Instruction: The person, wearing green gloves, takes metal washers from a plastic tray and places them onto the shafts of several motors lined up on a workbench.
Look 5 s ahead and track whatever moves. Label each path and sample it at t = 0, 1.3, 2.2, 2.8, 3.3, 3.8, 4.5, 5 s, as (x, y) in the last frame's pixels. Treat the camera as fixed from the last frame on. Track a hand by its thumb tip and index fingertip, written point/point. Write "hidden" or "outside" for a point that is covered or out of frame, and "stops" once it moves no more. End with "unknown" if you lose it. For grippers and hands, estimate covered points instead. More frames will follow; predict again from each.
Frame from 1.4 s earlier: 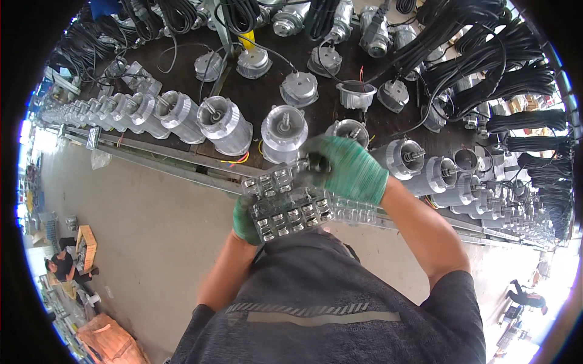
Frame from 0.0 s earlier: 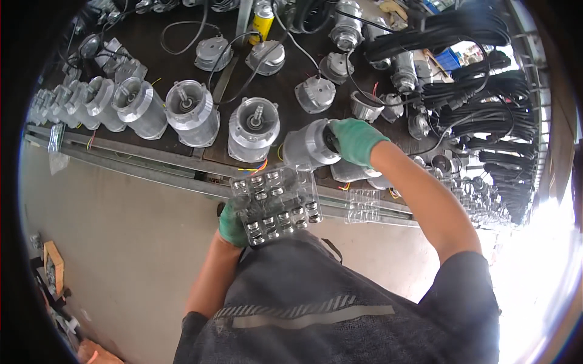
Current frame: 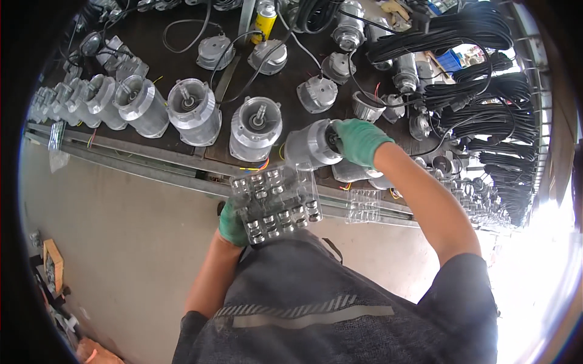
clear plastic tray of washers: (276, 204) (229, 201) (186, 181) (140, 176) (125, 174) (128, 177) (131, 174) (131, 165)
metal washer: hidden hidden hidden (166, 190) (143, 173) (200, 93) hidden hidden
left hand: (240, 185)/(280, 172) (188, 189)/(235, 170) (142, 162)/(198, 152) (104, 154)/(148, 143) (88, 164)/(125, 142) (90, 177)/(123, 153) (95, 174)/(132, 151) (96, 160)/(133, 139)
right hand: (340, 145)/(341, 135) (268, 103)/(272, 104) (277, 123)/(274, 115) (167, 212)/(162, 165) (148, 190)/(140, 155) (196, 87)/(202, 93) (217, 96)/(213, 90) (214, 108)/(212, 104)

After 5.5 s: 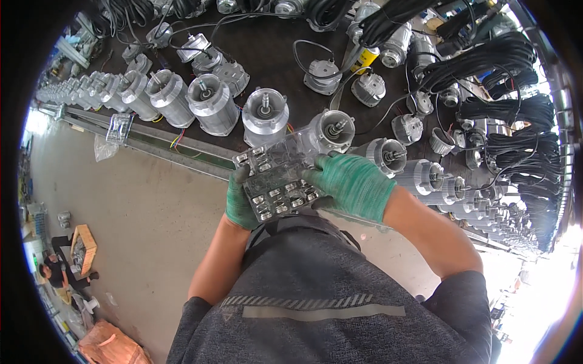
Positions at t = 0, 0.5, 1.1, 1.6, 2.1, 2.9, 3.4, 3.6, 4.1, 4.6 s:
clear plastic tray of washers: (281, 177) (268, 185) (218, 165) (207, 156) (195, 148) (197, 157) (172, 154) (170, 150) (164, 140) (164, 123)
metal washer: hidden (302, 123) (277, 100) hidden hidden hidden hidden hidden hidden hidden
metal washer: hidden hidden hidden hidden hidden (206, 167) (206, 83) (214, 85) hidden hidden
left hand: (238, 162)/(280, 149) (222, 181)/(261, 155) (176, 155)/(224, 142) (171, 144)/(216, 136) (161, 135)/(211, 130) (166, 148)/(202, 138) (140, 148)/(172, 134) (140, 143)/(172, 133) (141, 129)/(171, 125) (140, 118)/(170, 114)
right hand: (318, 204)/(309, 174) (303, 135)/(300, 117) (274, 93)/(280, 97) (288, 111)/(291, 103) (277, 118)/(283, 106) (211, 184)/(197, 158) (203, 75)/(209, 84) (213, 77)/(217, 88) (222, 89)/(230, 82) (228, 93)/(223, 87)

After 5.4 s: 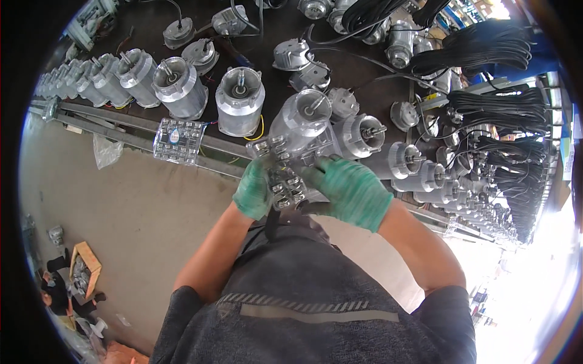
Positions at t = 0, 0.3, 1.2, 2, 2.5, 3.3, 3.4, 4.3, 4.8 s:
clear plastic tray of washers: (293, 170) (297, 165) (277, 169) (248, 153) (231, 134) (203, 150) (205, 151) (206, 146) (192, 143)
metal washer: hidden (300, 186) (320, 103) hidden hidden hidden hidden hidden hidden
left hand: (266, 151)/(289, 149) (269, 151)/(294, 154) (242, 155)/(263, 148) (217, 134)/(239, 136) (207, 129)/(223, 127) (168, 142)/(190, 133) (169, 143)/(189, 134) (178, 139)/(198, 135) (170, 139)/(188, 129)
right hand: (310, 205)/(304, 168) (305, 201)/(302, 173) (322, 103)/(323, 96) (316, 110)/(322, 105) (206, 178)/(202, 152) (257, 62)/(260, 77) (258, 64)/(260, 77) (260, 87)/(261, 81) (189, 124)/(185, 95)

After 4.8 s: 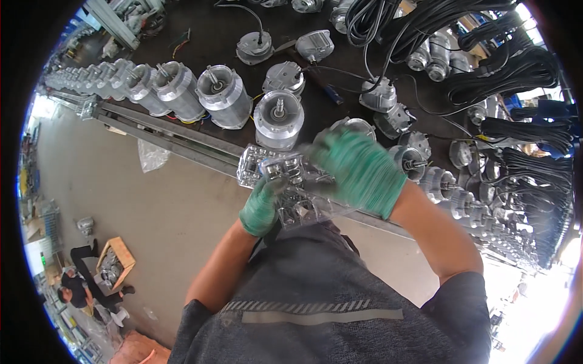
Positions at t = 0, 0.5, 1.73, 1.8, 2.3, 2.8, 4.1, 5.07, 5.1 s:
clear plastic tray of washers: (302, 187) (297, 186) (254, 169) (252, 167) (218, 170) (199, 172) (177, 170) (200, 173) (202, 171)
metal washer: hidden hidden (230, 145) (228, 142) (196, 145) (173, 152) (157, 170) (178, 156) (177, 157)
left hand: (280, 181)/(294, 169) (262, 178)/(276, 170) (228, 157)/(245, 154) (227, 154)/(245, 152) (194, 154)/(216, 152) (176, 163)/(194, 155) (154, 174)/(172, 166) (185, 185)/(206, 160) (188, 186)/(207, 159)
right hand: (318, 178)/(313, 146) (291, 132)/(299, 114) (307, 119)/(305, 109) (309, 117)/(306, 106) (310, 117)/(312, 107) (304, 111)/(315, 106) (327, 121)/(330, 118) (185, 170)/(178, 141) (185, 169)/(178, 140)

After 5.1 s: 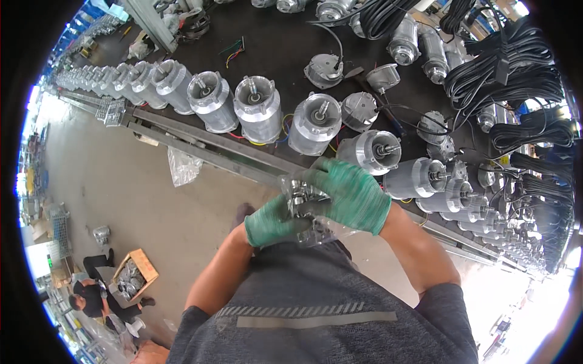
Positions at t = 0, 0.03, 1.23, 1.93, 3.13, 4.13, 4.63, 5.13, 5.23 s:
clear plastic tray of washers: (317, 209) (318, 208) (298, 189) (303, 182) (286, 180) (291, 148) (300, 79) stops
full plastic tray of washers: hidden hidden (350, 199) (350, 199) (350, 199) (350, 199) (350, 199) (341, 194) (336, 193)
clear plastic wrapper with blue label: hidden hidden hidden hidden (348, 195) (348, 195) (348, 195) (342, 192) (337, 190)
metal washer: (298, 193) (298, 194) (334, 109) hidden hidden hidden hidden hidden hidden
left hand: (305, 223)/(317, 195) (305, 223)/(318, 194) (256, 188)/(271, 169) (254, 178)/(276, 161) (271, 168)/(272, 158) (263, 156)/(271, 134) (295, 173)/(298, 169) (315, 186)/(316, 186) (313, 187)/(313, 189)
right hand: (307, 208)/(299, 177) (307, 208)/(299, 177) (340, 110)/(340, 99) (343, 119)/(343, 108) (304, 213)/(314, 206) (336, 177)/(342, 173) (414, 124)/(415, 123) (358, 208)/(365, 204) (351, 208)/(357, 205)

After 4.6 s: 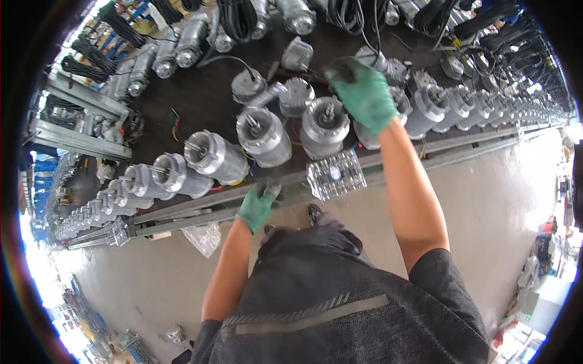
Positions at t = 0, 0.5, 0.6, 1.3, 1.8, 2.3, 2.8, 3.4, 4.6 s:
full plastic tray of washers: (336, 176) (335, 175) (330, 177) (294, 184) (295, 181) (298, 183) (295, 181) (296, 181) (299, 176)
clear plastic wrapper with blue label: (335, 173) (334, 172) (329, 174) (295, 181) (300, 181) (303, 181) (298, 180) (308, 182) (307, 179)
left hand: (276, 186)/(279, 181) (308, 184)/(309, 183) (307, 185)/(309, 187) (270, 193)/(274, 194) (279, 196)/(284, 196) (280, 197)/(285, 196) (271, 191)/(270, 187) (282, 217)/(291, 207) (299, 190)/(313, 176)
right hand: (332, 76)/(336, 73) (356, 177)/(361, 169) (351, 180)/(355, 174) (317, 189)/(323, 179) (280, 204)/(289, 196) (282, 200)/(288, 198) (276, 197)/(283, 196) (272, 203)/(277, 198) (281, 193)/(283, 185)

